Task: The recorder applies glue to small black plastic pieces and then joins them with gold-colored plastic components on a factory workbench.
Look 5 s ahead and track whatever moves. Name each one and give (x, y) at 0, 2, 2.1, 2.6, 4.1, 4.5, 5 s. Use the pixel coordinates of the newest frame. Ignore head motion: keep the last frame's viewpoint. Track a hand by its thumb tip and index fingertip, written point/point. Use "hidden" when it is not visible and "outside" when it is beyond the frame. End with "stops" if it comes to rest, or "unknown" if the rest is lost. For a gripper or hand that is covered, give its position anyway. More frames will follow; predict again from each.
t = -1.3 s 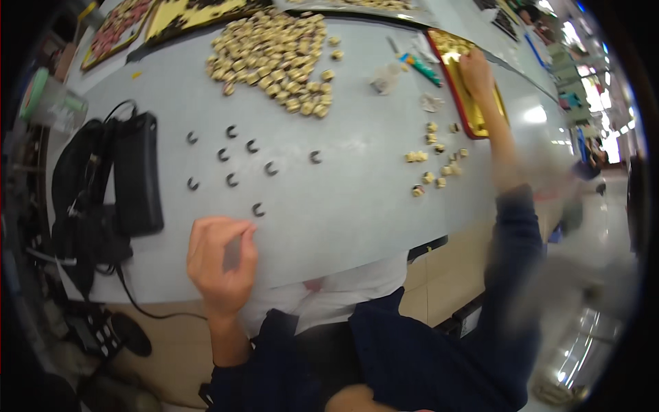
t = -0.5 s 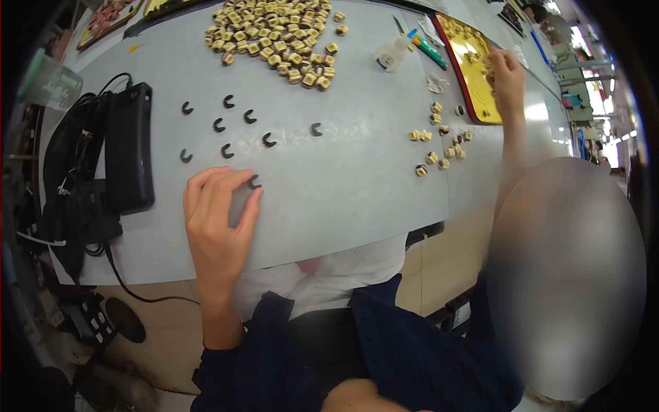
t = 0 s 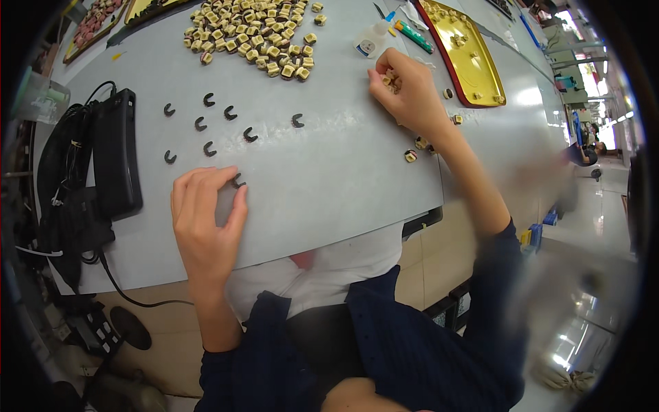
black C-shaped plastic clip: (238, 181) (309, 203) (308, 192) (311, 195) (353, 125) stops
black C-shaped plastic clip: (298, 121) (298, 121) (298, 121) (298, 121) (297, 122) (331, 143) (354, 164)
gold plastic block: hidden (399, 135) (353, 174) (321, 191) (357, 123) stops
gold plastic block: hidden hidden hidden hidden (406, 117) (401, 119) (368, 162)
left hand: (234, 192)/(228, 175) (311, 214)/(285, 218) (308, 204)/(284, 206) (310, 204)/(286, 210) (286, 133)/(284, 106) (321, 155)/(309, 119) (346, 181)/(326, 134)
right hand: (373, 73)/(387, 74) (392, 136)/(393, 123) (361, 180)/(364, 168) (331, 195)/(330, 177) (406, 129)/(414, 112) (402, 129)/(405, 115) (369, 173)/(378, 165)

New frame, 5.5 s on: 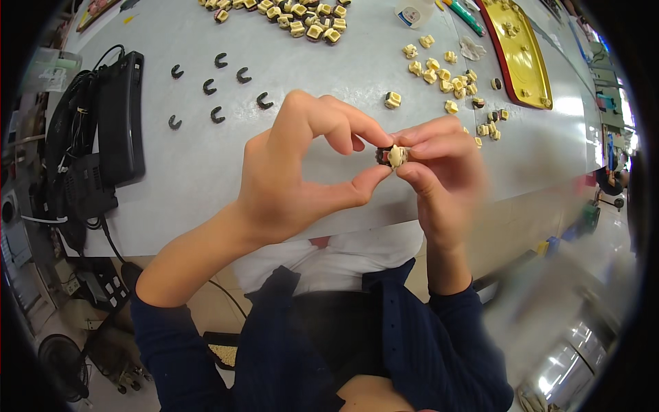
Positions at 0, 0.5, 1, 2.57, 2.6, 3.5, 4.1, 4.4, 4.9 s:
black C-shaped plastic clip: (383, 156) (422, 145) (421, 107) (411, 104) stops
black C-shaped plastic clip: (264, 101) (263, 101) (263, 102) (339, 154) (339, 154) (444, 117) (419, 117) stops
black C-shaped plastic clip: (217, 115) (217, 115) (217, 115) (217, 115) (217, 115) (217, 115) (225, 115) (238, 123) (313, 164)
gold plastic block: (397, 156) (426, 153) (424, 109) (414, 102) stops
gold plastic block: hidden hidden hidden (369, 153) (366, 153) (449, 118) (423, 114) stops
gold plastic block: hidden hidden hidden hidden hidden hidden (447, 86) (433, 77) (451, 88)
left hand: (371, 171)/(336, 139) (344, 140)/(320, 110) (256, 113)/(242, 96) (328, 164)/(312, 148) (330, 165)/(313, 149) (221, 132)/(207, 108) (224, 126)/(212, 106) (239, 134)/(222, 111) (314, 172)/(296, 154)
right hand: (394, 170)/(411, 148) (422, 165)/(407, 129) (428, 117)/(425, 95) (377, 164)/(375, 127) (373, 161)/(372, 124) (448, 123)/(440, 103) (441, 97)/(447, 74) (432, 81)/(435, 69) (453, 96)/(448, 77)

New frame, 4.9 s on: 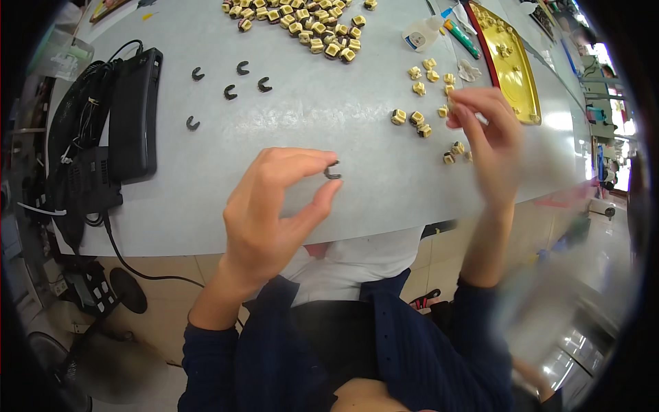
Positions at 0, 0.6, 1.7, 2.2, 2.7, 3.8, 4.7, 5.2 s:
black C-shaped plastic clip: (332, 170) (389, 185) hidden (427, 105) (437, 110) (408, 101) stops
black C-shaped plastic clip: (193, 124) (193, 124) (193, 124) (193, 124) (197, 123) (254, 136) (379, 196) (455, 107)
gold plastic block: (452, 107) (405, 178) hidden (430, 107) (434, 117) (411, 100) stops
gold plastic block: (419, 89) (419, 89) (419, 89) (419, 89) (419, 89) (423, 94) (391, 191) (457, 109)
left hand: (329, 179)/(319, 159) (386, 199)/(367, 167) (390, 200)/(392, 189) (202, 134)/(187, 117) (199, 129)/(186, 116) (258, 149)/(228, 128) (361, 199)/(364, 177) (222, 110)/(215, 89)
right hand: (453, 114)/(450, 97) (395, 193)/(412, 176) (411, 194)/(394, 163) (426, 114)/(425, 98) (427, 123)/(421, 98) (422, 108)/(425, 94) (397, 193)/(381, 162) (452, 115)/(447, 100)

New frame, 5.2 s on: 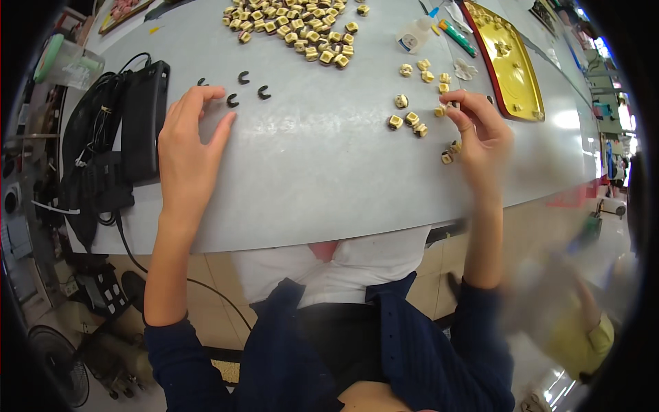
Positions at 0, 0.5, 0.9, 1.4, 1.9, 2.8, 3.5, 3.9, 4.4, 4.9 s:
black C-shaped plastic clip: (233, 100) (229, 102) (231, 111) (347, 151) (348, 181) (420, 127) stops
black C-shaped plastic clip: (264, 93) (264, 93) (264, 93) (264, 93) (264, 93) (264, 93) (270, 90) (275, 96) (303, 115) (299, 115)
gold plastic block: (407, 70) (407, 70) (422, 60) (380, 146) (357, 182) (424, 125) (420, 126) stops
gold plastic block: hidden hidden hidden hidden hidden hidden (415, 69) (419, 65) (427, 59) (355, 92)
left hand: (226, 115)/(219, 95) (223, 116)/(218, 102) (221, 128)/(214, 112) (331, 163)/(329, 138) (339, 192)/(343, 175) (243, 152)/(238, 141) (269, 100)/(268, 82) (275, 106)/(275, 84) (302, 124)/(307, 104) (304, 127)/(288, 108)
right hand: (448, 113)/(442, 98) (418, 96)/(419, 77) (429, 80)/(429, 71) (387, 151)/(387, 129) (363, 187)/(362, 168) (428, 129)/(424, 116) (415, 99)/(418, 83) (426, 78)/(424, 67) (426, 68)/(430, 60) (360, 96)/(344, 81)

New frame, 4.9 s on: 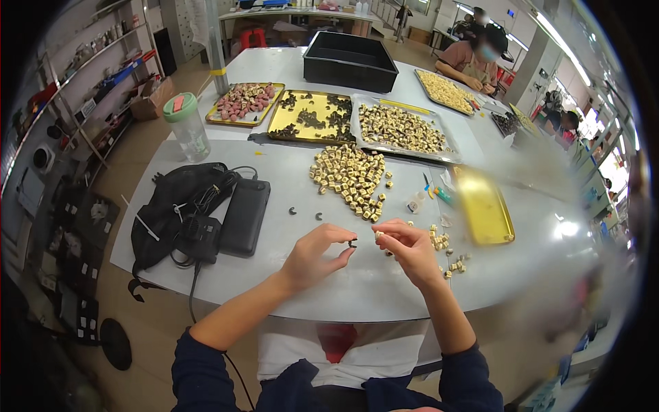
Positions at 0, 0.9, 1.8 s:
black C-shaped plastic clip: (352, 243) (354, 241) (431, 229)
gold plastic block: (379, 236) (363, 242) (432, 230)
left hand: (350, 252)/(348, 238) (351, 251)/(345, 233) (314, 225)/(316, 210)
right hand: (381, 238)/(374, 230) (366, 241)/(361, 237) (433, 232)/(428, 225)

